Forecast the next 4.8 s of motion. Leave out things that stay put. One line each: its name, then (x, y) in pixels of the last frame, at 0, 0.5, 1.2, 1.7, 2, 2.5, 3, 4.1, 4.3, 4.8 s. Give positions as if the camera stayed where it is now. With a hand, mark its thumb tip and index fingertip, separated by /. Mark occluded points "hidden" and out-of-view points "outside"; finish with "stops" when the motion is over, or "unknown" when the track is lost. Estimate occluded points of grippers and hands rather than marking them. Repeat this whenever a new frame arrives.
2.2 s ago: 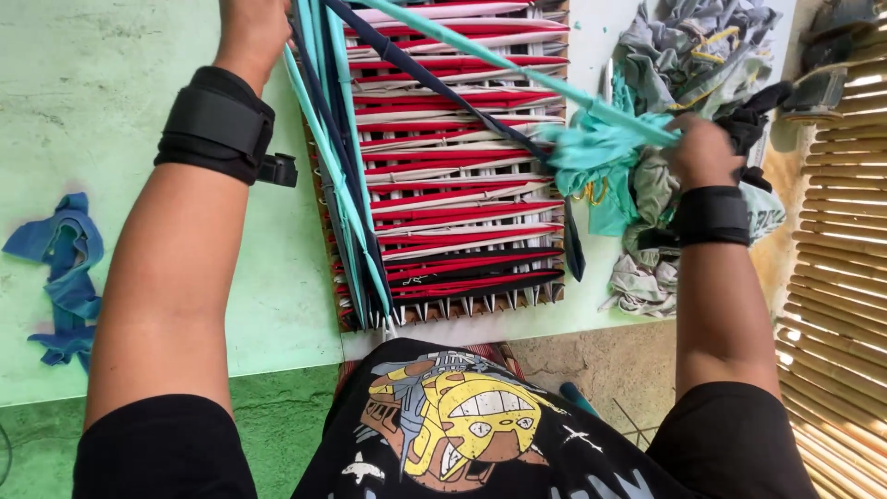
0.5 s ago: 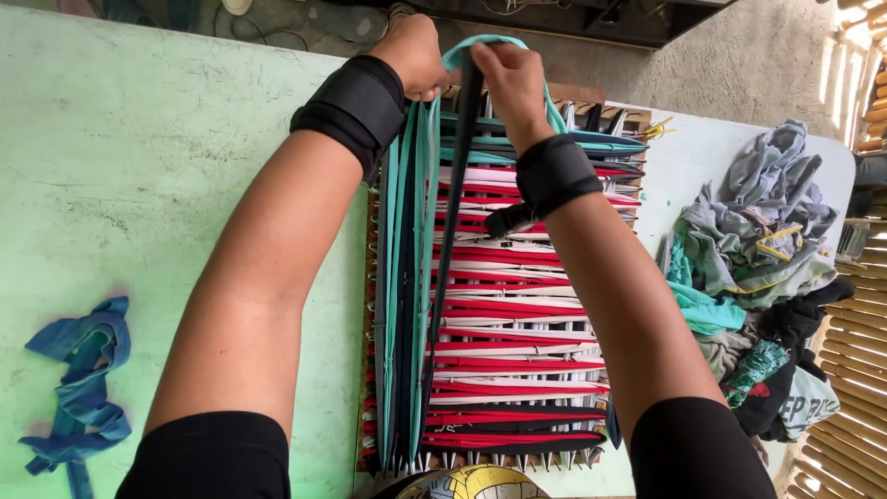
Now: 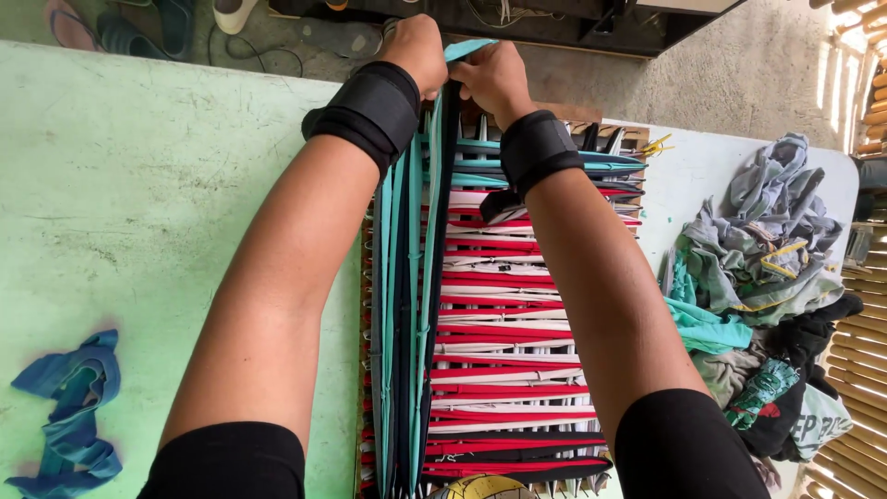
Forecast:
teal and navy fabric strips: (457, 55) (455, 47) (449, 55) (443, 58) (446, 59) (448, 56) (452, 50) (476, 64) (472, 99) (475, 155)
left hand: (436, 70)/(427, 70) (433, 55)/(427, 36) (419, 71)/(427, 26) (433, 132)/(430, 123) (454, 187)/(436, 148) (467, 199)/(434, 167) (473, 197)/(438, 125) (465, 189)/(435, 127) (463, 190)/(438, 127) (464, 190)/(450, 139)
right hand: (452, 66)/(457, 77) (439, 72)/(464, 71) (437, 86)/(449, 75) (434, 86)/(451, 75) (435, 91)/(453, 72) (442, 80)/(455, 55) (440, 73)/(449, 61) (467, 91)/(469, 74) (457, 132)/(476, 119) (465, 184)/(472, 170)

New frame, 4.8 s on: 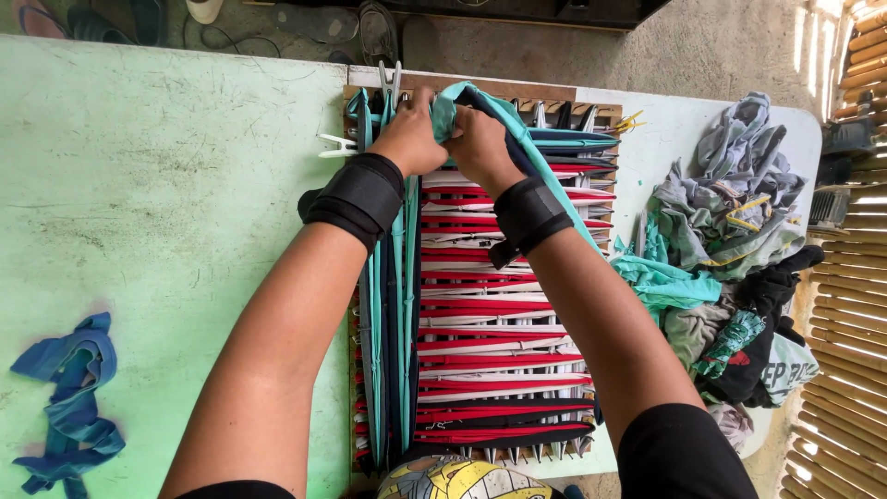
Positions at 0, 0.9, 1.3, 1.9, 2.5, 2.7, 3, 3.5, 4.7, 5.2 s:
teal and navy fabric strips: (450, 108) (458, 133) (454, 139) (454, 130) (451, 146) (457, 195) (473, 336) (458, 360) (437, 389) (438, 415)
wooden peg loom with woven strips: (480, 270) (480, 270) (480, 270) (480, 270) (480, 270) (480, 270) (480, 270) (480, 270) (450, 350) (459, 359)
grey-white clothespin: (389, 83) (395, 83) (397, 81) (421, 85) (419, 91) (419, 91) (419, 91) hidden hidden hidden
left hand: (443, 145)/(426, 96) (450, 170)/(429, 112) (449, 177)/(425, 116) (442, 190)/(425, 121) (444, 211)/(438, 147) (445, 229)/(429, 185) (457, 289)/(449, 280) (430, 324)/(423, 316) (412, 374)/(410, 360) (438, 391)/(430, 381)
right hand: (442, 137)/(448, 123) (380, 62)/(420, 67) (397, 46)/(407, 44) (421, 60)/(428, 51) (470, 162)/(464, 134) (470, 239)/(474, 214) (478, 395)/(489, 366) (552, 386)/(554, 369) outside/(436, 460) (463, 456)/(459, 423)

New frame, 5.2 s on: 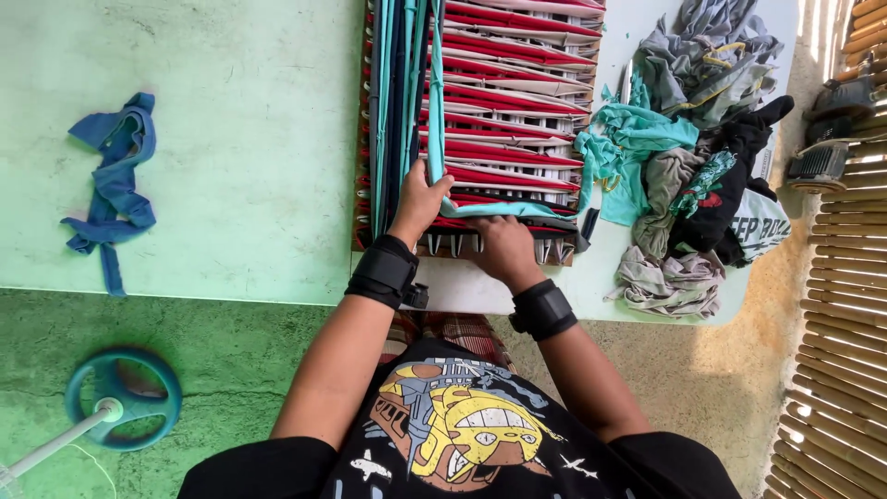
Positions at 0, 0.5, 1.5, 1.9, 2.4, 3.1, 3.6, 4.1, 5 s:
teal and navy fabric strips: (449, 205) (463, 176) (485, 192) (458, 223) (466, 226) (464, 228) (455, 240) (457, 241) (462, 229)
wooden peg loom with woven strips: (478, 90) (495, 106) stops
left hand: (452, 175)/(445, 172) (441, 185)/(441, 193) (451, 253)/(447, 269) (453, 268)/(446, 271) (430, 272)/(430, 250) (438, 254)/(430, 239) (442, 241)/(452, 226) (448, 236)/(449, 242) (448, 239)/(451, 239)
right hand: (467, 253)/(467, 219) (462, 151)/(470, 153) (497, 191)/(502, 189) (454, 249)/(462, 253) (466, 237)/(459, 242) (459, 247)/(458, 248) (446, 260)/(457, 264) (445, 260)/(454, 262) (466, 232)/(470, 229)

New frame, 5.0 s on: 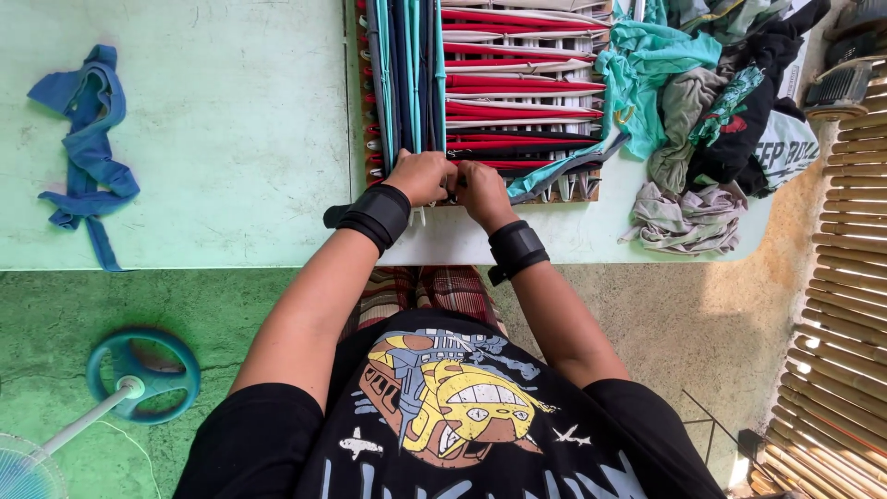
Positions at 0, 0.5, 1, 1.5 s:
teal and navy fabric strips: (452, 180) (467, 178) (472, 180) (475, 180)
white clothespin: (423, 215) (423, 215) (424, 215) (443, 211)
right hand: (457, 184)/(461, 180) (455, 202)/(465, 202) (411, 227)/(435, 231) (440, 226)/(457, 233)

